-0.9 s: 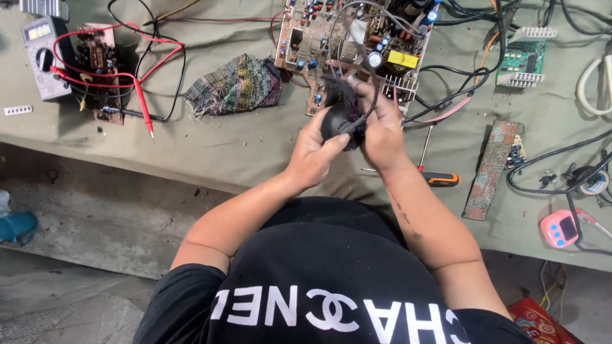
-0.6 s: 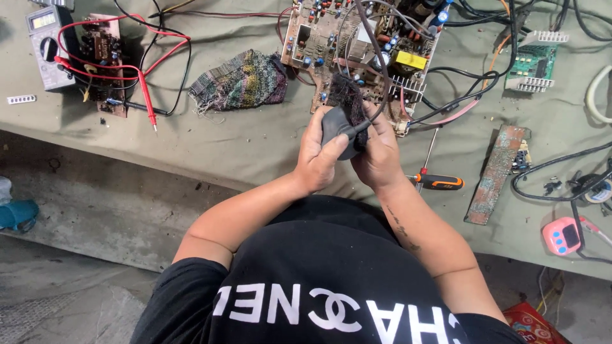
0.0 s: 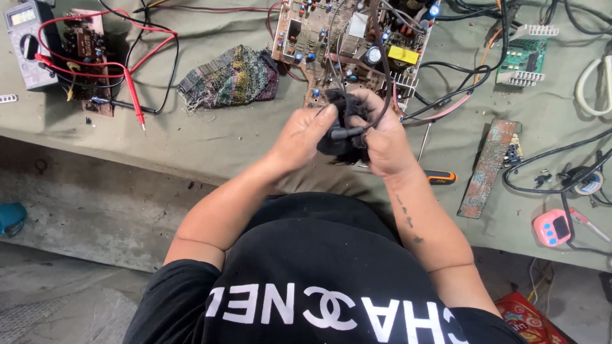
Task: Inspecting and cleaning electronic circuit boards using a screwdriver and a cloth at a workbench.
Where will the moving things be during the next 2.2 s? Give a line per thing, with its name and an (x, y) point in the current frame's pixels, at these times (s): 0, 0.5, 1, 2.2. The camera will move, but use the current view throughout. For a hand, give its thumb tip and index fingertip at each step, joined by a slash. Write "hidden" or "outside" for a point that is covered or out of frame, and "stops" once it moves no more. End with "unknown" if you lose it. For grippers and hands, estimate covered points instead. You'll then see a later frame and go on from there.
dark gray rubber anode cap with cable: (335, 135) (340, 135) (343, 157) (342, 145)
dark cleaning cloth: (352, 115) (351, 116) (354, 141) (352, 153)
left hand: (338, 106)/(341, 141) (332, 105)/(329, 137) (352, 132)/(329, 149) (347, 126)/(327, 140)
right hand: (347, 115)/(346, 96) (346, 104)/(345, 103) (349, 135)/(337, 136) (351, 124)/(340, 119)

